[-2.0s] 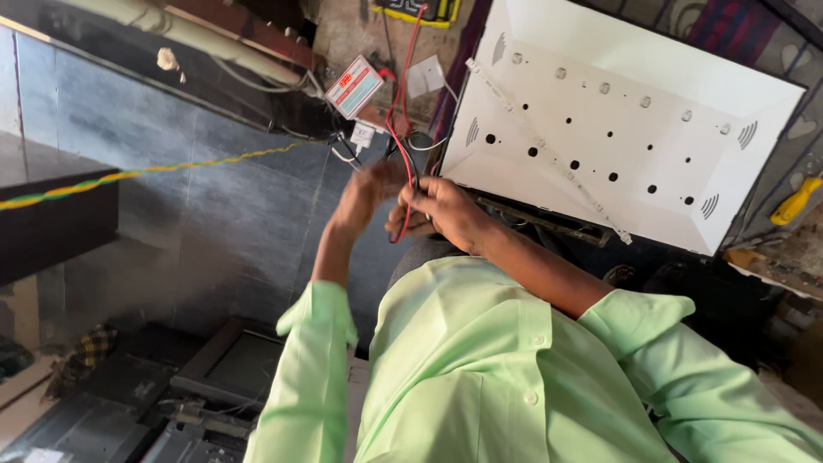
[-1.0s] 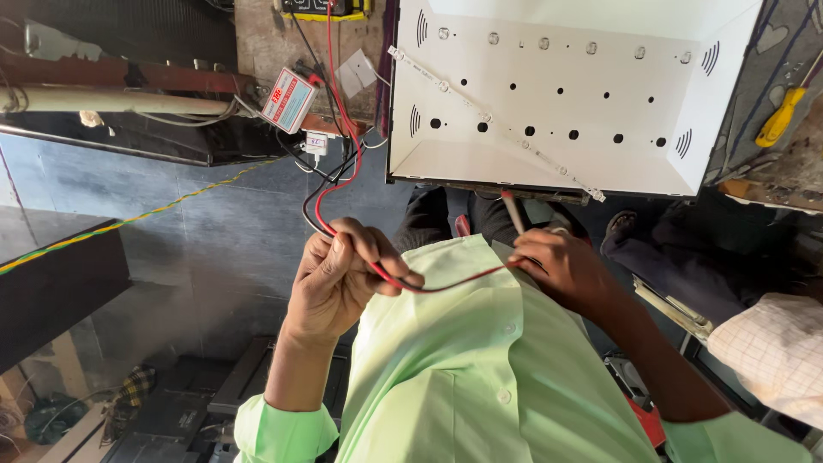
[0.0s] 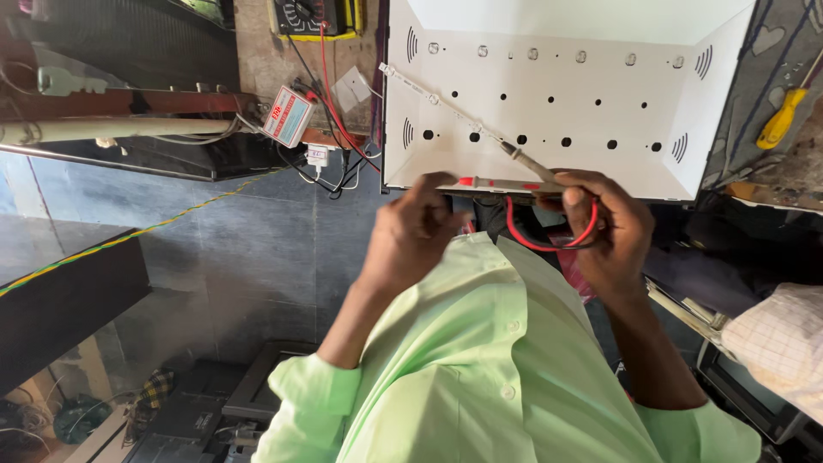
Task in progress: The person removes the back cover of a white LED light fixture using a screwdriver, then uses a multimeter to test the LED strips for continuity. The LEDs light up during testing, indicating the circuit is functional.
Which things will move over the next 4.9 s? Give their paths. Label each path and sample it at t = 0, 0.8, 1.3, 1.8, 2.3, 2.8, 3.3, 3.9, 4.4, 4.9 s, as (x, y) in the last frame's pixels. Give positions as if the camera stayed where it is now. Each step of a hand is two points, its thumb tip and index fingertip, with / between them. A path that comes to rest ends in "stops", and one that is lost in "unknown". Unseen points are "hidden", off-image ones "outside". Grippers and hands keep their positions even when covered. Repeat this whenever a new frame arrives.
red multimeter probe with lead: (499, 184) (420, 149) (425, 127) (463, 125) (464, 134) (476, 140) (475, 139) (473, 140) (474, 140) (480, 139)
black multimeter probe with lead: (530, 163) (549, 107) (567, 88) (558, 64) (550, 115) (537, 139) stops
white LED backlight strip: (481, 126) (481, 126) (538, 131) (551, 100) stops
left hand: (464, 215)/(448, 185) (430, 155)/(425, 141) (431, 134)/(429, 104) (480, 119)/(478, 98) (484, 123)/(479, 102) (492, 126)/(491, 108) stops
right hand: (569, 189)/(560, 175) (521, 162)/(523, 138) (549, 132)/(544, 128) (551, 107)/(548, 80) (547, 124)/(547, 102) (518, 123)/(523, 100) stops

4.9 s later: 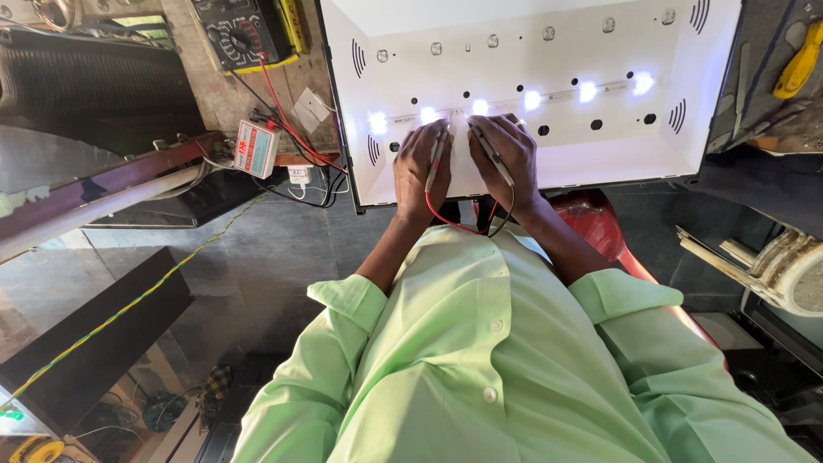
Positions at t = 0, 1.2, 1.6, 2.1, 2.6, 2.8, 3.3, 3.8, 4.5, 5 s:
red multimeter probe with lead: (437, 156) (436, 156) (437, 156) (442, 154) (444, 152) (426, 152) (452, 156) (457, 150) (452, 143) (451, 33)
black multimeter probe with lead: (492, 154) (492, 154) (491, 155) (494, 155) (504, 149) (528, 127) outside outside outside outside
white perforated reflector sheet: (522, 81) (522, 81) (522, 81) (522, 81) (522, 81) (522, 81) (529, 77) (533, 84) (541, 92) (543, 80)
left hand: (446, 137)/(444, 122) (444, 137)/(441, 121) (444, 138)/(442, 124) (449, 137)/(446, 122) (455, 133)/(453, 116) (445, 125)/(440, 108) (470, 121)/(460, 103) (474, 122)/(462, 110) (464, 98)/(458, 72) (445, 2)/outside
right hand: (472, 134)/(472, 117) (471, 134)/(471, 117) (470, 135)/(467, 120) (473, 135)/(471, 120) (482, 127)/(483, 109) (499, 100)/(503, 81) outside outside outside outside

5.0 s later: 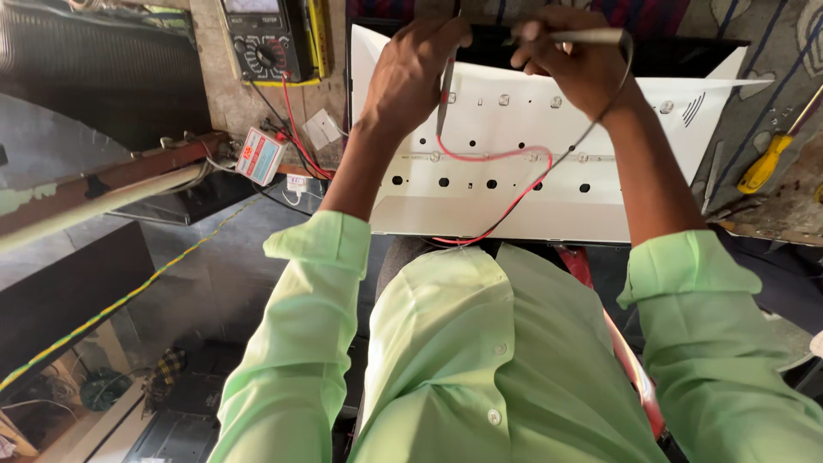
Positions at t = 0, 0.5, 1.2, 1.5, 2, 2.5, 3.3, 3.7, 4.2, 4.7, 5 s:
red multimeter probe with lead: (446, 87) (454, 97) (456, 111) (452, 115) (453, 117) (454, 123) (461, 122) (464, 115) (467, 145) (475, 174) (474, 159)
black multimeter probe with lead: (576, 36) (541, 97) (466, 164) (458, 164) (456, 164) (453, 164) (496, 165) (494, 162) (525, 186) (535, 171) (543, 83)
white perforated reflector sheet: (525, 139) (516, 138) (537, 145) (534, 145) (533, 144) (533, 144) (538, 146) (539, 147) (529, 153) stops
left hand: (444, 59)/(458, 36) (446, 86)/(462, 62) (450, 87)/(466, 72) (450, 89)/(463, 75) (447, 91)/(465, 76) (450, 100)/(465, 87) (461, 93)/(475, 80) (468, 90)/(481, 74) (467, 118)/(480, 117) (469, 155)/(472, 140) (466, 143)/(463, 115)
right hand: (522, 41)/(516, 37) (527, 96)/(516, 84) (451, 157)/(460, 132) (443, 163)/(458, 125) (441, 164)/(452, 123) (441, 159)/(451, 121) (476, 165)/(497, 125) (478, 161)/(498, 121) (507, 168)/(516, 149) (530, 188)/(518, 120) (510, 80)/(500, 60)

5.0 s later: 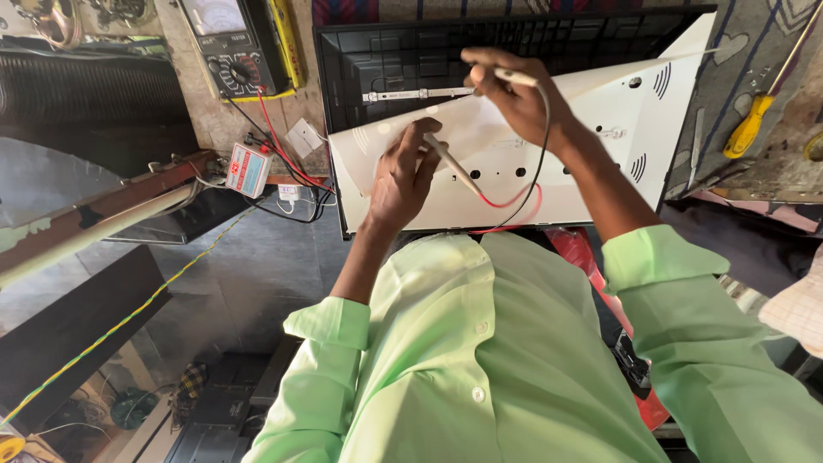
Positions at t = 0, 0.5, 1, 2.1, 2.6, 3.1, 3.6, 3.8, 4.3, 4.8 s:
red multimeter probe with lead: (450, 161) (415, 137) (437, 123) (437, 135) stops
black multimeter probe with lead: (511, 76) (506, 117) (502, 116) (498, 119) (501, 118) (497, 117) stops
left hand: (440, 145)/(434, 118) (434, 113)/(436, 86) (447, 104)/(442, 88) (448, 118)/(445, 100) stops
right hand: (477, 78)/(466, 57) (480, 100)/(480, 90) (476, 103)/(475, 90) (473, 106)/(473, 91) stops

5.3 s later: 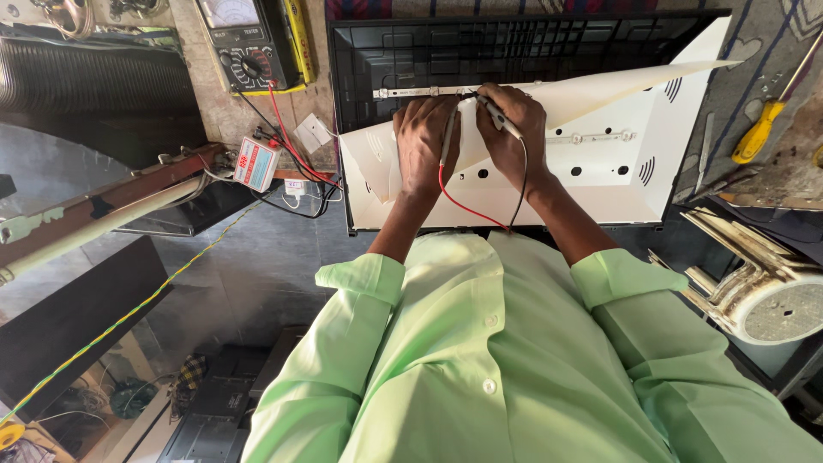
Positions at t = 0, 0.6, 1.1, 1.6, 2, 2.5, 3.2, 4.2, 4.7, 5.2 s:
red multimeter probe with lead: (449, 132) (447, 132) (443, 131) (426, 133) (434, 113) (451, 98) stops
black multimeter probe with lead: (500, 117) (502, 117) (502, 113) (457, 72) (465, 76) (470, 81) (460, 74) (463, 80) stops
white LED backlight strip: (478, 89) (478, 89) (478, 89) (460, 93) (450, 94) stops
white perforated reflector sheet: (511, 152) (511, 153) (510, 153) (507, 154) (503, 158) (499, 154) (500, 156) (495, 157) stops
left hand: (457, 120)/(453, 97) (456, 119)/(453, 96) (455, 113)/(452, 96) (432, 106)/(431, 86) (424, 87)/(436, 73) (422, 95)/(438, 61) (433, 96)/(437, 68) (438, 90)/(434, 66) stops
right hand: (479, 106)/(479, 96) (478, 105)/(479, 95) (480, 100)/(479, 82) (467, 87)/(456, 83) (465, 94)/(458, 82) (467, 94)/(464, 85) (465, 99)/(456, 87) (455, 105)/(456, 94) stops

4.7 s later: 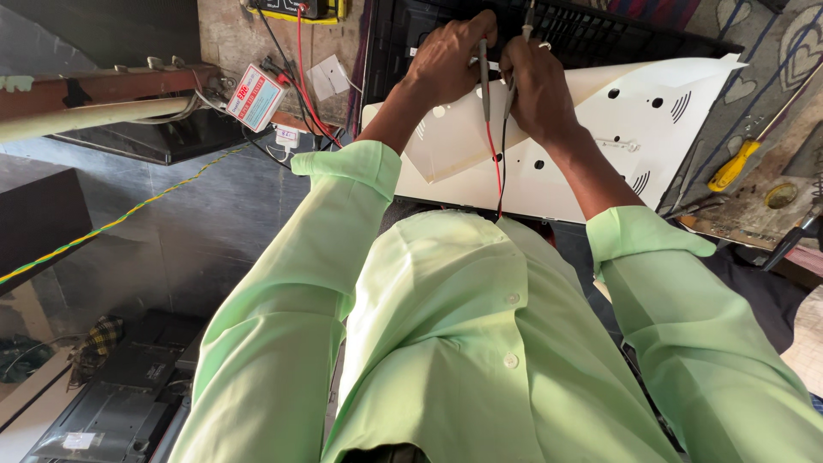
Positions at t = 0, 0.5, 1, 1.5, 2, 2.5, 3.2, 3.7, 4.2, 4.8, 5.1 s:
red multimeter probe with lead: (485, 80) (484, 79) (481, 84) (487, 80) (486, 79) (486, 79) (486, 80) (501, 76) (455, 111) (387, 163) (372, 134)
black multimeter probe with lead: (519, 59) (518, 55) (521, 56) (515, 59) (520, 69) (515, 66) (514, 65) (541, 71) (599, 57) (547, 155) (523, 163)
white LED backlight strip: (498, 67) (495, 67) (492, 70) (496, 68) (497, 68) (494, 67) (495, 66) (556, 57) (556, 95) (557, 134) (534, 137)
white perforated reflector sheet: (530, 145) (528, 146) (524, 148) (528, 147) (528, 148) (525, 148) (525, 147) (528, 150) (550, 112) stops
left hand: (478, 64)/(484, 39) (476, 64)/(485, 35) (478, 64)/(484, 38) (478, 63)/(486, 34) (480, 61)/(485, 35) (485, 61)/(490, 25) (491, 57)/(488, 30) (496, 49)/(509, 21) unknown
right hand: (501, 80)/(509, 66) (500, 79)/(506, 66) (497, 80)/(506, 70) (501, 78)/(505, 67) (498, 79)/(511, 72) (500, 76)/(506, 72) (505, 77)/(506, 70) (517, 67)/(524, 62) (596, 20)/(601, 9) (543, 161)/(527, 144) (519, 175)/(506, 157)

